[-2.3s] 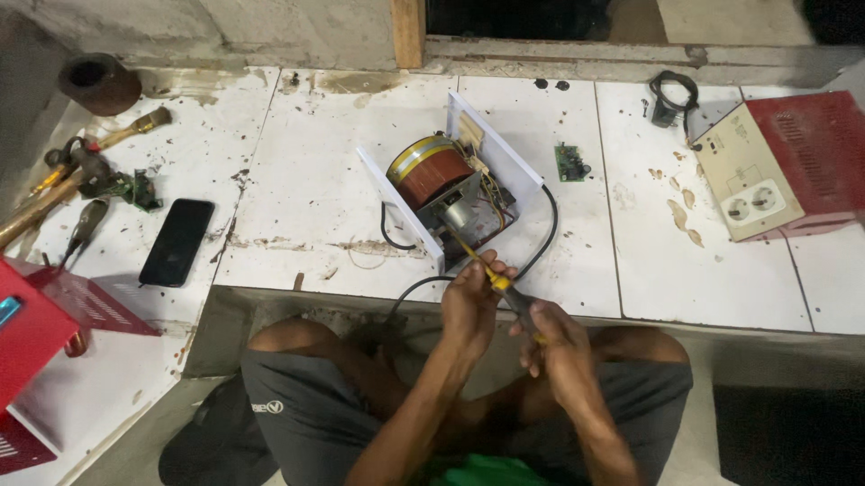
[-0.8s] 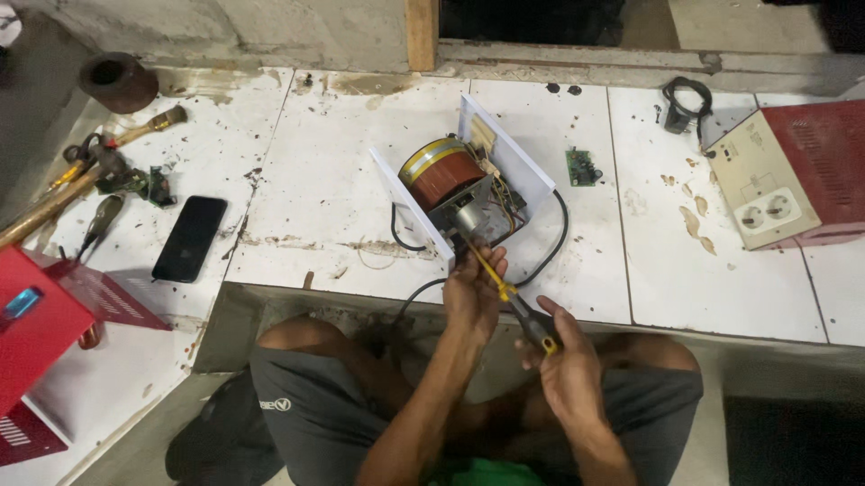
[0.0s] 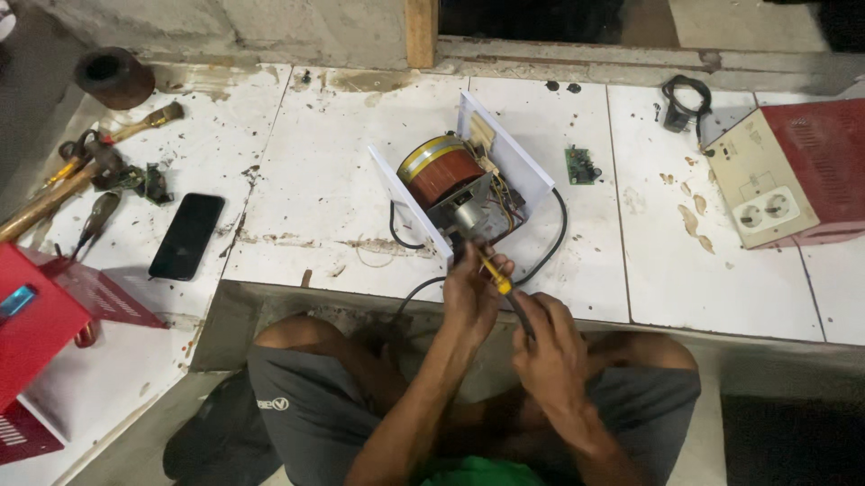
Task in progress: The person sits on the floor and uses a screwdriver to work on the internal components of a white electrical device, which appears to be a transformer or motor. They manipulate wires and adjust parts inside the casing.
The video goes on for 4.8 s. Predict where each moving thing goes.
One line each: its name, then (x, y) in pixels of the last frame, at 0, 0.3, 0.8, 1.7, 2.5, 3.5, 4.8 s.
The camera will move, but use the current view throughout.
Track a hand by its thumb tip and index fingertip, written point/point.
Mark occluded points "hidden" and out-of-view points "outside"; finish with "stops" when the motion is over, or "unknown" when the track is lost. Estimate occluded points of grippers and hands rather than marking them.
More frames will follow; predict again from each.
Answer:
yellow and black screwdriver: (504, 286) (516, 296) (586, 321) (499, 214) (523, 221) (555, 237) (533, 228)
small silver motor: (468, 216) (468, 216) (468, 216) (473, 215) (499, 232) (524, 242) (506, 224)
left hand: (469, 244)/(484, 242) (477, 247)/(487, 241) (516, 231)/(524, 234) (458, 196)/(458, 188) (450, 185)/(456, 168) (460, 177)/(449, 154) (479, 180)/(443, 129)
right hand: (527, 323)/(516, 293) (536, 331)/(535, 300) (600, 356)/(609, 327) (470, 213)/(497, 208) (496, 234)/(507, 215) (520, 252)/(536, 226) (498, 237)/(511, 225)

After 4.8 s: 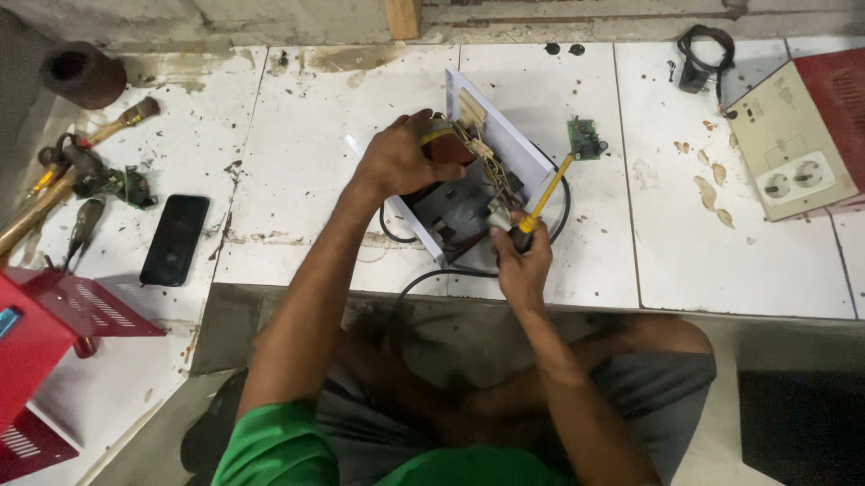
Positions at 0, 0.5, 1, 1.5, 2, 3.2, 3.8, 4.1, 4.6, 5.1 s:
yellow and black screwdriver: (531, 219) (539, 222) (529, 223) (523, 217) (522, 216) (512, 128) (535, 200) (487, 237) (544, 180) (524, 289)
open white casing with copper coil: (453, 169) (451, 171) (452, 170) (454, 171) (449, 174) (406, 168) (387, 178) (391, 180) (411, 160) (408, 162)
small silver motor: (501, 217) (506, 216) (499, 218) (490, 212) (489, 211) (451, 142) stops
left hand: (468, 172)/(427, 115) (452, 119)/(416, 132) (457, 96)/(422, 135) (445, 106)/(414, 131) (405, 104)/(416, 108) (319, 196)/(324, 192) (332, 231)/(328, 232) (339, 226)/(332, 226) (394, 221)/(381, 228) (486, 220)/(496, 209)
right hand: (493, 231)/(507, 217) (503, 228)/(519, 216) (497, 228)/(510, 218) (486, 219)/(505, 210) (487, 220)/(504, 210) (485, 132)/(496, 134) (504, 208)/(514, 191) (457, 246)/(467, 238) (515, 189)/(524, 181) (527, 313)/(534, 287)

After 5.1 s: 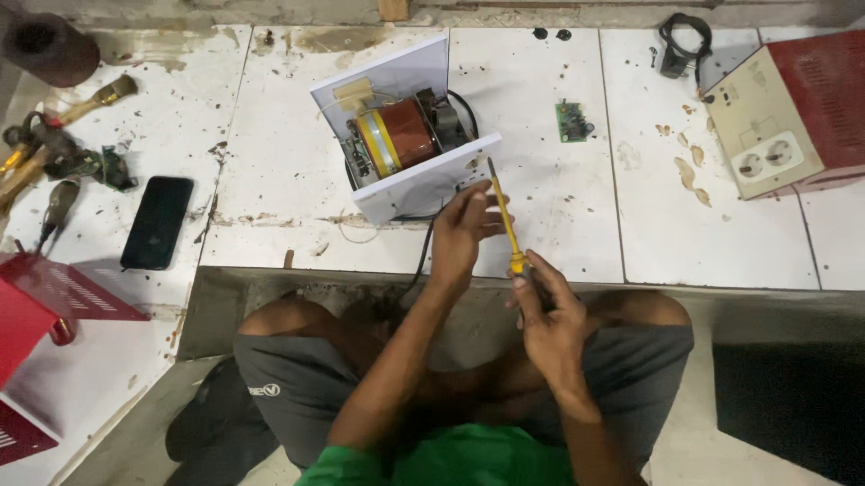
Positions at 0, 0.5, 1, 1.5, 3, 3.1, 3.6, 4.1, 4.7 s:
yellow and black screwdriver: (518, 259) (519, 249) (533, 243) (533, 239) (534, 242) (541, 240) (541, 238) (538, 239) (530, 239)
left hand: (480, 193)/(489, 183) (485, 164)/(488, 155) (483, 161)/(484, 155) (470, 169)/(485, 129) (462, 162)/(492, 131) (464, 162)/(493, 130) (464, 134)/(474, 133) (472, 137)/(475, 135) (461, 132)/(466, 140)
right hand: (521, 282)/(527, 258) (523, 267)/(529, 240) (560, 268)/(532, 244) (555, 252)/(531, 248) (540, 265)/(539, 234) (545, 261)/(544, 230) (582, 266)/(565, 245) (565, 261)/(552, 246) (541, 269)/(553, 238)

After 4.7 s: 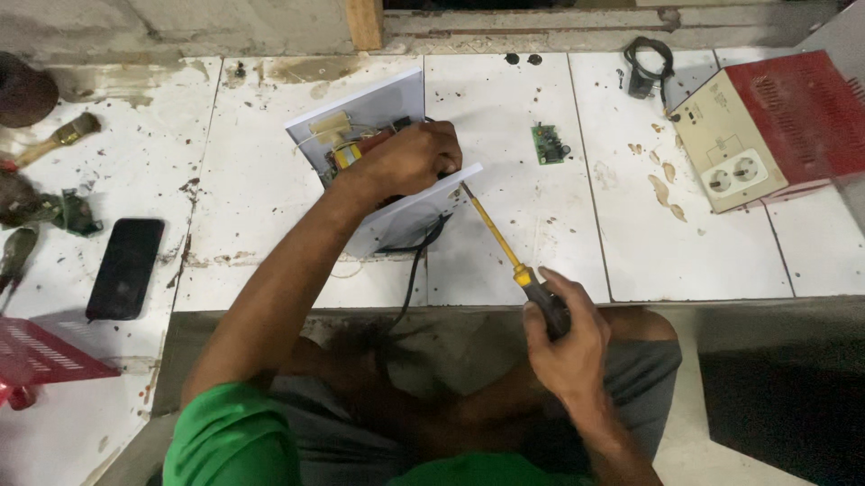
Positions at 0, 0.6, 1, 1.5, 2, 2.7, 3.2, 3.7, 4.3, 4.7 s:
right hand: (534, 305)/(544, 272) (545, 309)/(555, 271) (558, 304)/(539, 291) (538, 298)/(532, 283) (550, 317)/(549, 287) (533, 310)/(544, 291) (528, 298)/(549, 257) (537, 301)/(533, 281) (533, 299)/(531, 266) (522, 299)/(523, 264)

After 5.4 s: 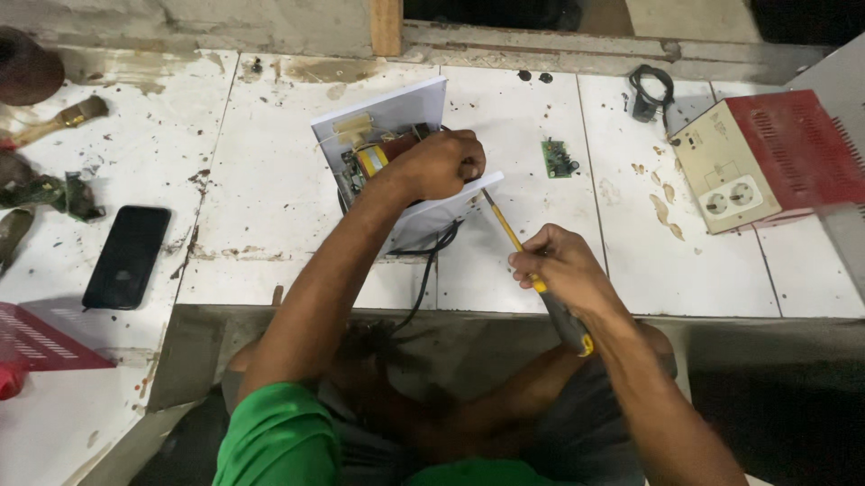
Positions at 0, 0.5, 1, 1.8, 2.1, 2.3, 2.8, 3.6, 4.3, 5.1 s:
yellow and black screwdriver: (538, 281) (534, 283) (532, 285) (529, 284) (532, 282) (537, 288) (582, 309) (602, 325) (569, 353) (516, 294)
left hand: (480, 172)/(478, 172) (475, 171)/(476, 174) (477, 174)/(478, 173) (478, 172)/(479, 173) (477, 171)/(479, 171) (478, 168)/(478, 170) (521, 215)/(524, 212) (574, 235)/(572, 234) (557, 264)/(563, 271) (479, 223)/(489, 210)
right hand: (511, 259)/(523, 254) (501, 242)/(504, 243) (500, 233)/(505, 228) (494, 216)/(487, 223) (491, 222)/(496, 212) (499, 227)/(499, 218) (559, 245)/(556, 238) (573, 266)/(564, 259) (543, 282)/(531, 285) (519, 306)/(514, 280)

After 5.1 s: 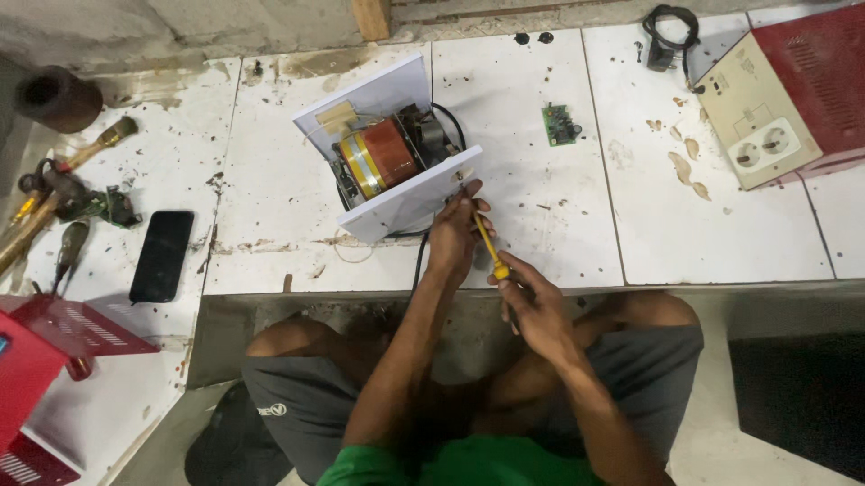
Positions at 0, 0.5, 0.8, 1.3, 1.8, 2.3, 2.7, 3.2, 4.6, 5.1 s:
yellow and black screwdriver: (500, 270) (501, 269) (503, 268) (509, 262) (512, 262) (511, 262) (515, 258) (513, 262) (516, 255) (519, 257)
left hand: (465, 200)/(477, 185) (467, 198)/(476, 182) (469, 197)/(476, 181) (468, 193)/(471, 183) (449, 141)/(446, 141) (470, 146)/(449, 150) (471, 145)/(450, 147) (497, 128)/(460, 138) (460, 141)/(447, 148) (463, 144)/(447, 152)
right hand: (502, 282)/(499, 256) (504, 283)/(499, 255) (508, 280)/(502, 253) (514, 276)/(505, 259) (532, 281)/(527, 252) (526, 293)/(521, 259) (523, 289)/(526, 251) (527, 281)/(525, 259) (533, 276)/(526, 251) (501, 223)/(492, 239)

